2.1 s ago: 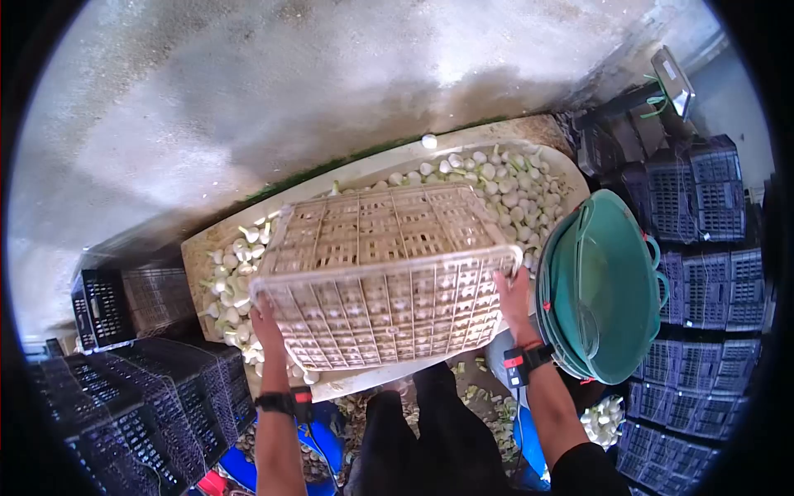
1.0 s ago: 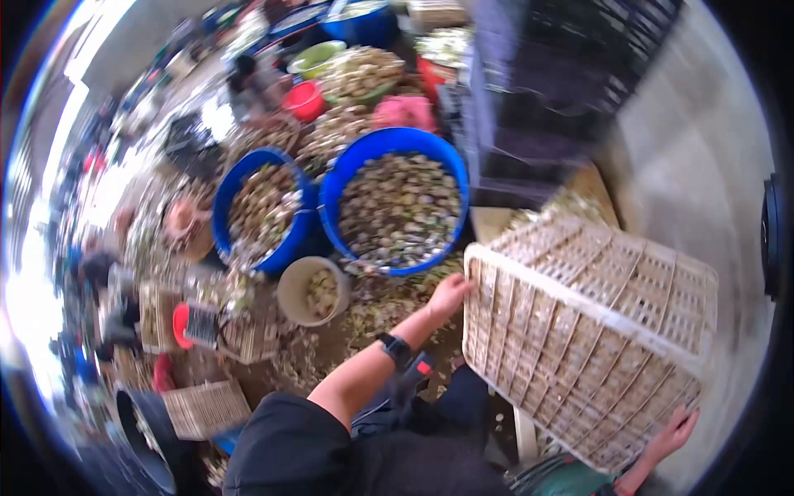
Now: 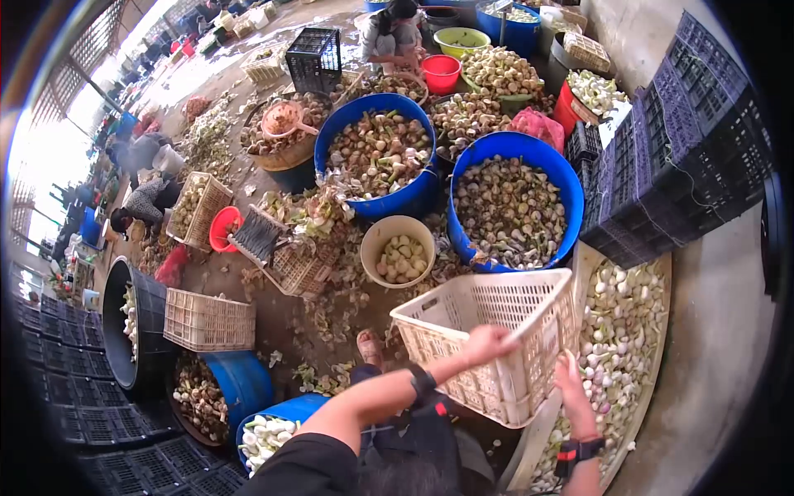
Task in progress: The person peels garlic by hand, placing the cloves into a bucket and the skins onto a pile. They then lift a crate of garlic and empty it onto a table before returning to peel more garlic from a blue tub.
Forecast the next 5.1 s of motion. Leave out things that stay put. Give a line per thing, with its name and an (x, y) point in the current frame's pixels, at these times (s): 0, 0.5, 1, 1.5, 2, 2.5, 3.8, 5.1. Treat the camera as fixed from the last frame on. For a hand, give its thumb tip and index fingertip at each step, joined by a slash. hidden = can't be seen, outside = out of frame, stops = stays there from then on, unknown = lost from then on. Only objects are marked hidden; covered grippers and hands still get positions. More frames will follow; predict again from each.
cream plastic crate with handle slots: (490, 341) (480, 350) (467, 373) stops
white plastic bucket: (398, 252) (398, 252) (399, 250) (305, 266) (153, 312) (76, 310) (109, 360) (113, 365)
left hand: (518, 343)/(508, 344) (399, 308)/(393, 302) (377, 275)/(372, 270) (290, 284)/(287, 292) (192, 374)/(200, 373) (86, 354)/(85, 354) (132, 411)/(138, 410) (155, 406)/(158, 409)
right hand: (541, 381)/(556, 357) (510, 398)/(521, 386) (438, 390)/(454, 385) (300, 308)/(307, 299) (129, 325)/(135, 319) (91, 295)/(94, 300) (116, 382)/(117, 380) (130, 354)/(125, 351)

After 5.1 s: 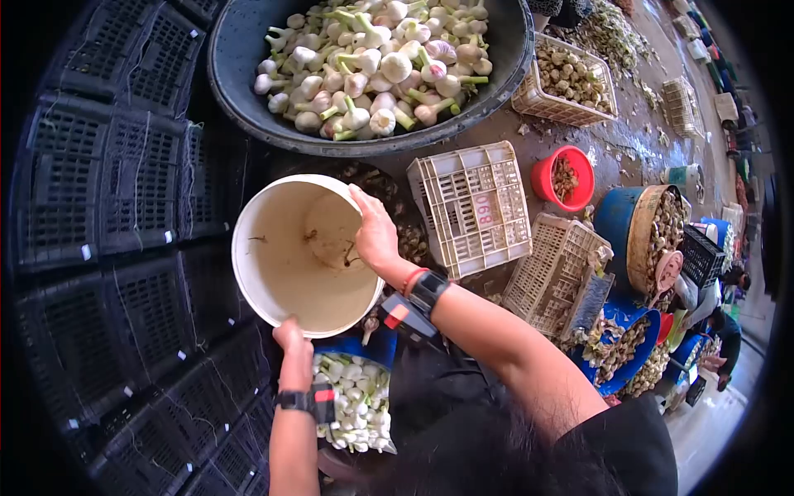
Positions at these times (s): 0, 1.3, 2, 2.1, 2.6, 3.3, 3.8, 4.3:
white plastic bucket: (310, 255) (597, 323) (597, 323) (597, 323) hidden hidden hidden hidden
wooden folding stool with dark strap seat: (588, 304) (589, 301) (630, 266) (595, 242) (591, 253) hidden hidden hidden
beige lattice plastic crate: (555, 275) (555, 275) (555, 275) (555, 275) (555, 275) (572, 285) (556, 282) (562, 326)
left hand: (291, 315)/(287, 310) (563, 311)/(564, 290) (611, 284)/(618, 260) (565, 267)/(573, 244) (569, 280)/(571, 270) (585, 305)/(584, 298) (536, 263)/(528, 272) (572, 333)/(567, 325)
right hand: (366, 223)/(352, 187) (574, 321)/(585, 318) (606, 352)/(596, 336) (593, 331)/(586, 323) (548, 342)/(546, 343) (572, 320)/(576, 315) (575, 329)/(577, 327) (533, 382)/(531, 379)

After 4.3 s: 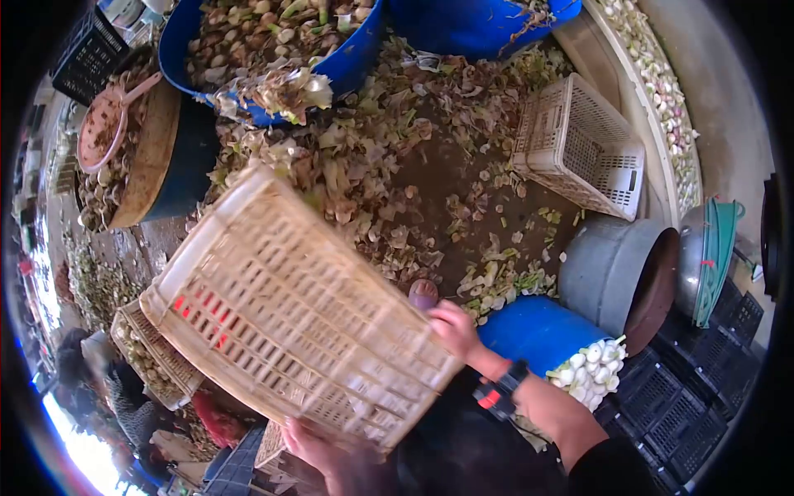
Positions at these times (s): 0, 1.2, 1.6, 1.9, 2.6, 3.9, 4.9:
beige lattice plastic crate: (304, 316) (466, 181) stops
garlic bulb with short stem: hidden hidden hidden hidden (306, 116) (328, 127) (347, 109)
left hand: (293, 419)/(293, 410) (274, 96)/(253, 87) (271, 87)/(258, 87) (274, 83)/(268, 76) (282, 118)/(298, 93) (314, 115)/(316, 119) (340, 106)/(341, 103)
right hand: (433, 323)/(430, 315) (281, 58)/(301, 56) (280, 90)/(287, 86) (279, 85)/(286, 77) (311, 142)/(320, 129) (310, 138)/(339, 123) (350, 111)/(356, 120)

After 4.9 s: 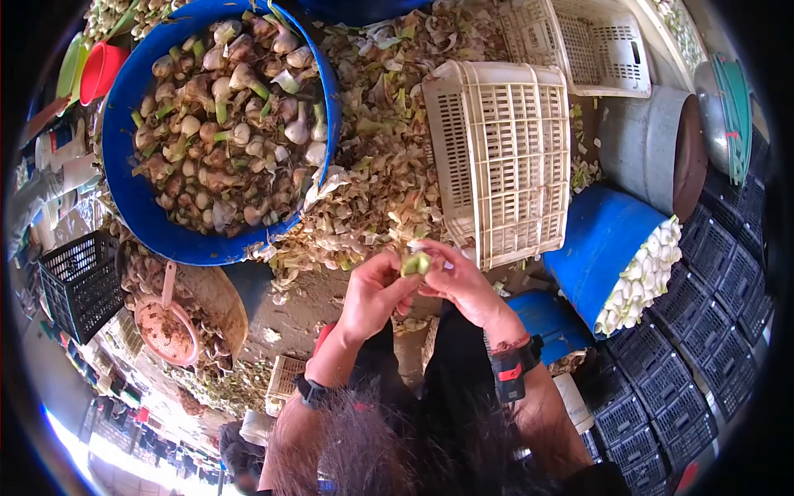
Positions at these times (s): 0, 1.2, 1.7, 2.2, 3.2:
garlic bulb with short stem: (418, 265) (428, 273) (428, 278) (421, 280) (402, 300)
left hand: (417, 277)/(414, 270) (416, 266)/(413, 268) (408, 249)/(411, 245) (406, 286)/(404, 279) (382, 303)/(382, 293)
right hand: (427, 275)/(421, 249) (437, 277)/(425, 256) (426, 301)/(425, 263) (414, 286)/(426, 266) (409, 288)/(407, 289)

